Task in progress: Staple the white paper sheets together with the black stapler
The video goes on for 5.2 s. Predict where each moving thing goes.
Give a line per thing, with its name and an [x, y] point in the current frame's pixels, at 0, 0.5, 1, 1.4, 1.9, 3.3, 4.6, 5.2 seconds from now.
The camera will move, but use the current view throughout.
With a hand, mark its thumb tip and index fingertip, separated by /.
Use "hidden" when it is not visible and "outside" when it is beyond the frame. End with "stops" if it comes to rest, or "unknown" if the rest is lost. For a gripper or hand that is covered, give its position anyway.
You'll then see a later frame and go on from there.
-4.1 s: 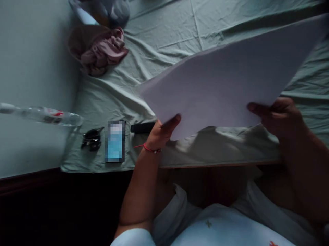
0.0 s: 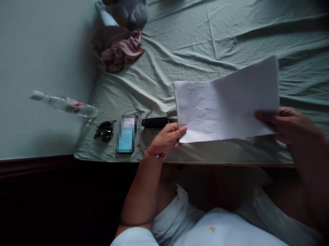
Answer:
stack of white paper sheets: [228, 108] [224, 111] [227, 102] [223, 101] [214, 101] [214, 103] [234, 87] [242, 89]
black stapler: [157, 122] [157, 122] [157, 122] [157, 122] [157, 123] [163, 127] [150, 122] [150, 122]
left hand: [193, 127]/[184, 136] [190, 131]/[186, 133] [179, 128]/[177, 130] [146, 116]/[149, 115] [159, 119]/[159, 116] [166, 115]/[164, 105] [177, 113]/[179, 107] [196, 114]/[186, 122]
right hand: [258, 116]/[258, 116] [257, 117]/[259, 119] [256, 113]/[256, 112] [249, 114]/[250, 114] [241, 114]/[241, 116] [240, 115]/[240, 115] [269, 111]/[270, 112] [275, 103]/[272, 105]

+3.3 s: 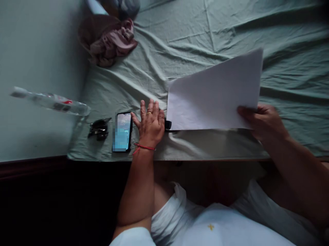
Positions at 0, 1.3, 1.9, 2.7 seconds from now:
stack of white paper sheets: [213, 98] [235, 80] [243, 83] [249, 80]
black stapler: [160, 124] [147, 119] stops
left hand: [163, 112]/[161, 101] [175, 108]/[177, 102] [194, 109]/[184, 118] [192, 102]/[186, 118]
right hand: [240, 110]/[239, 110] [269, 105]/[270, 106] [275, 97]/[272, 99] [279, 94]/[279, 97]

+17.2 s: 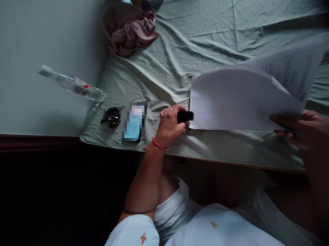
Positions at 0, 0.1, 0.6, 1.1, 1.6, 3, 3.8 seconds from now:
left hand: [184, 121]/[187, 113] [184, 121]/[187, 113] [184, 121]/[186, 113] [183, 121]/[187, 113] [158, 110]/[160, 113] [185, 99]/[187, 96] [177, 95]/[179, 93]

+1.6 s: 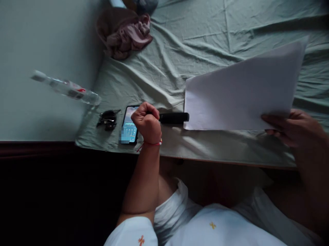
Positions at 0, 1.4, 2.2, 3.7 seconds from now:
black stapler: [174, 118] [179, 119] [177, 120] [181, 122]
left hand: [152, 112]/[154, 116] [179, 101]/[181, 97] [171, 97]/[173, 95] [183, 107]/[185, 94]

